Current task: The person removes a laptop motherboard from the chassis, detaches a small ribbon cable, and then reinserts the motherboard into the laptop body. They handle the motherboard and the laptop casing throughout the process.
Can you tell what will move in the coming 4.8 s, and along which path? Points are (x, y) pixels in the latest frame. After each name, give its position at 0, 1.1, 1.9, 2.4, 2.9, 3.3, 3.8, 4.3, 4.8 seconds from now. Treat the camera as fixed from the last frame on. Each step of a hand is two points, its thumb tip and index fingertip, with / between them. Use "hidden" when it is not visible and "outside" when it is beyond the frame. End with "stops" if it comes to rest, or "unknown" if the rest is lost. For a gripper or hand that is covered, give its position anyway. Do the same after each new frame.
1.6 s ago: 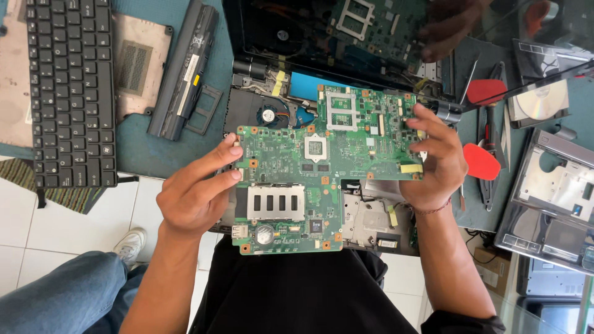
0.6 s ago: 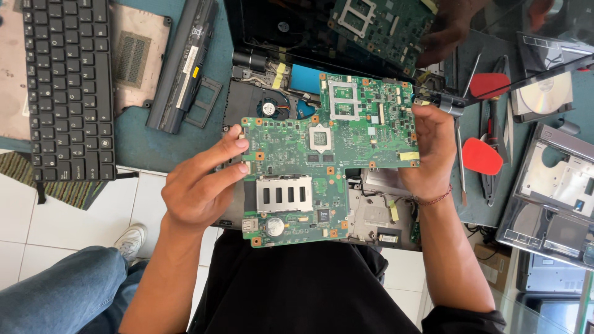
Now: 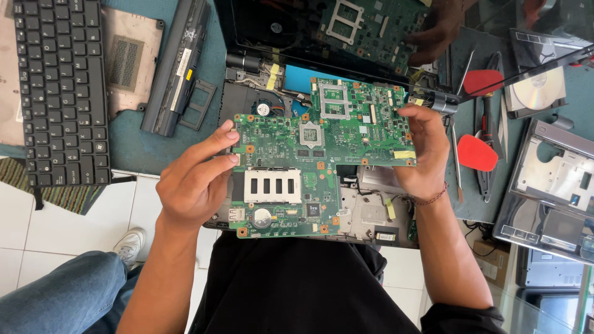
green laptop motherboard: (316, 149) (325, 155) (310, 151) (316, 161) (329, 154) (329, 150) (302, 166) stops
left hand: (235, 155)/(240, 160) (244, 168)/(248, 177) (231, 147)/(236, 152) (247, 149)/(242, 162) (245, 209)/(232, 196) (261, 213)/(264, 216) (268, 231)/(273, 230) (266, 226)/(268, 228) (275, 231)/(272, 216)
right hand: (384, 141)/(404, 114) (385, 162)/(382, 116) (388, 146)/(414, 112) (389, 155)/(402, 121) (396, 157)/(422, 129) (394, 149)/(435, 127) (367, 158)/(408, 129) (362, 160)/(404, 131) (359, 163)/(402, 132)

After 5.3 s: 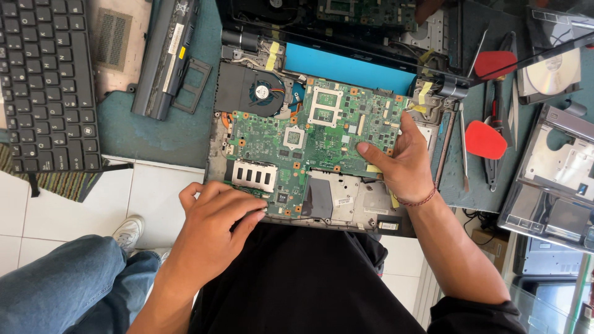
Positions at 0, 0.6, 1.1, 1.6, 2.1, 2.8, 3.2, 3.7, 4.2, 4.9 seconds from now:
green laptop motherboard: (299, 152) (300, 151) (315, 140) (321, 140) (327, 136) (349, 143) (345, 132) (334, 139) (338, 134) (340, 129)
left hand: (262, 215)/(264, 207) (219, 193)/(229, 183) (221, 188)/(225, 164) (234, 213)/(234, 187) (236, 209)/(234, 184) (235, 190)/(221, 165) (239, 200)/(230, 181) (240, 220)/(233, 204) (251, 213)/(236, 186) (250, 209)/(230, 179)
right hand: (364, 148)/(408, 115) (367, 146)/(410, 115) (384, 138)/(424, 115) (387, 136)/(419, 115) (390, 134)/(410, 107) (416, 143)/(447, 98) (415, 135)/(432, 97) (411, 153)/(407, 93) (422, 148)/(401, 108) (415, 151)/(411, 104)

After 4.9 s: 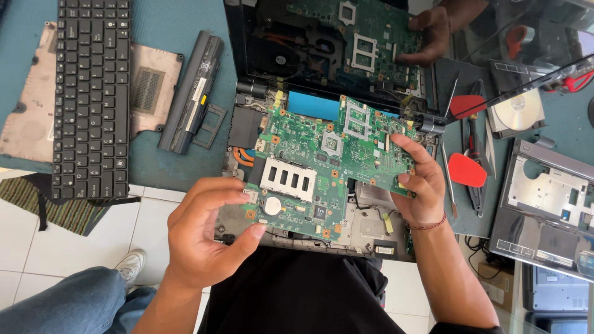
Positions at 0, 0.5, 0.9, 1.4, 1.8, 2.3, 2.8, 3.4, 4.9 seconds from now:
green laptop motherboard: (334, 159) (326, 163) (328, 166) (324, 163) (325, 165) (314, 168) (302, 167) (297, 166) (314, 155)
left hand: (260, 224)/(245, 199) (263, 206)/(255, 159) (280, 214)/(256, 159) (280, 211)/(249, 162) (278, 209)/(253, 161) (266, 197)/(252, 165) (250, 195)/(240, 165) (242, 194)/(230, 162) (200, 222)/(246, 143)
right hand: (400, 177)/(394, 139) (398, 180)/(405, 142) (394, 179)/(407, 146) (390, 174)/(400, 141) (388, 174)/(399, 148) (378, 187)/(409, 134) (393, 180)/(401, 135) (377, 196)/(407, 141) (394, 164)/(398, 150)

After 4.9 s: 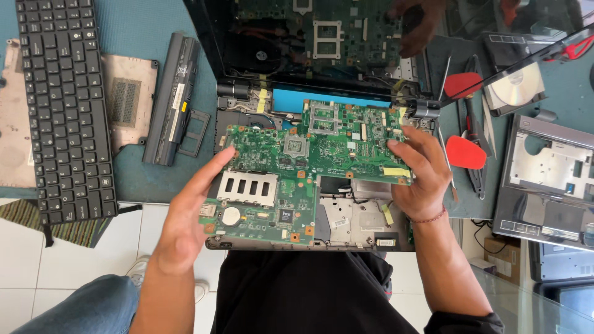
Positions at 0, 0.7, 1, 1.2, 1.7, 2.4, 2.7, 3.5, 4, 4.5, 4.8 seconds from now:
green laptop motherboard: (301, 161) (309, 142) (302, 144) (304, 147) (304, 146) (297, 141) (294, 141) (296, 136) (297, 139) stops
left hand: (182, 251)/(228, 155) (241, 138)/(248, 155) (238, 136)/(245, 150) (239, 142)/(248, 154) (239, 147)/(249, 145) (235, 135)/(244, 137) (236, 124)/(246, 124) (249, 129)/(245, 116) (206, 124)/(245, 127) (191, 126)/(245, 121) (235, 128)/(245, 128)
right hand: (387, 159)/(390, 144) (414, 149)/(406, 165) (398, 146)/(394, 163) (398, 147)/(395, 163) (396, 145)/(393, 163) (390, 150)/(387, 160) (379, 159)/(385, 162) (377, 161)/(383, 158) stops

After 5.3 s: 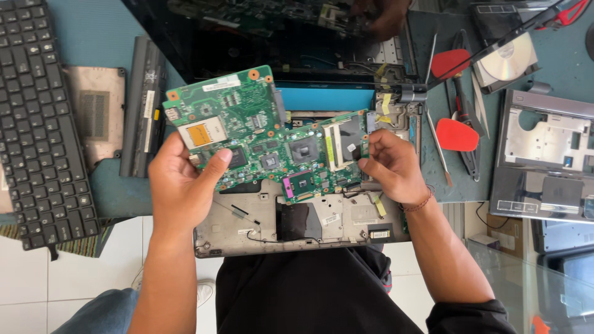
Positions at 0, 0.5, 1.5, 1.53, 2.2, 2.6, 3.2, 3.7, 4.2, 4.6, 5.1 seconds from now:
green laptop motherboard: (269, 140) (262, 139) (261, 134) (261, 134) (265, 132) (269, 133) (272, 128) (276, 127) (269, 186) (257, 196) (259, 192)
left hand: (227, 150)/(208, 128) (220, 145)/(201, 124) (215, 128)/(195, 99) (215, 128)/(195, 99) (181, 130)/(194, 93) (149, 133)/(197, 88) (191, 162)/(190, 89) (212, 163)/(194, 102) (188, 189)/(186, 190) (172, 217)/(179, 209) (177, 208)/(185, 209)
right hand: (364, 156)/(366, 150) (363, 172)/(358, 157) (349, 180)/(355, 167) (349, 180)/(355, 166) (358, 178)/(353, 163) (357, 175)/(351, 160) (367, 162)/(365, 145) (371, 155)/(374, 140) (362, 171)/(371, 162) (356, 157)/(350, 159) (348, 154)/(341, 151)

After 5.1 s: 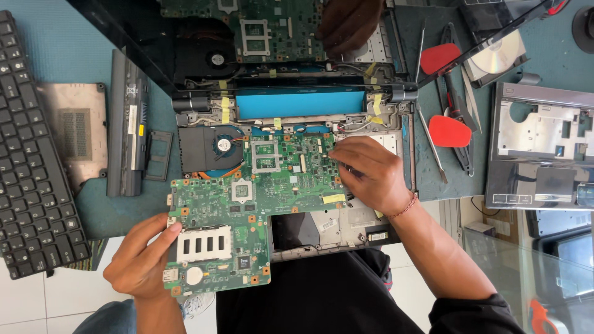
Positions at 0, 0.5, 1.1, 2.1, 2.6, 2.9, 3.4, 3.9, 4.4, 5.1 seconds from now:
green laptop motherboard: (250, 203) (251, 197) (253, 195) (233, 200) (251, 197) (246, 206) (247, 197) (249, 193) (250, 195) (232, 159)
left hand: (166, 225)/(174, 226) (173, 215)/(173, 216) (175, 214)/(173, 211) (162, 229)/(157, 224) (170, 219)/(172, 218) (132, 225)/(146, 192) (151, 228)/(165, 192) (171, 186)/(174, 175) (202, 202)/(217, 195) (195, 176)/(189, 161)
right hand: (339, 159)/(331, 157) (343, 156)/(335, 151) (346, 155)/(338, 148) (351, 147)/(349, 138) (343, 171)/(342, 157) (342, 183)/(336, 159) (346, 174)/(341, 126) (344, 171)/(339, 127) (362, 136)/(358, 124) (354, 133)/(346, 126)

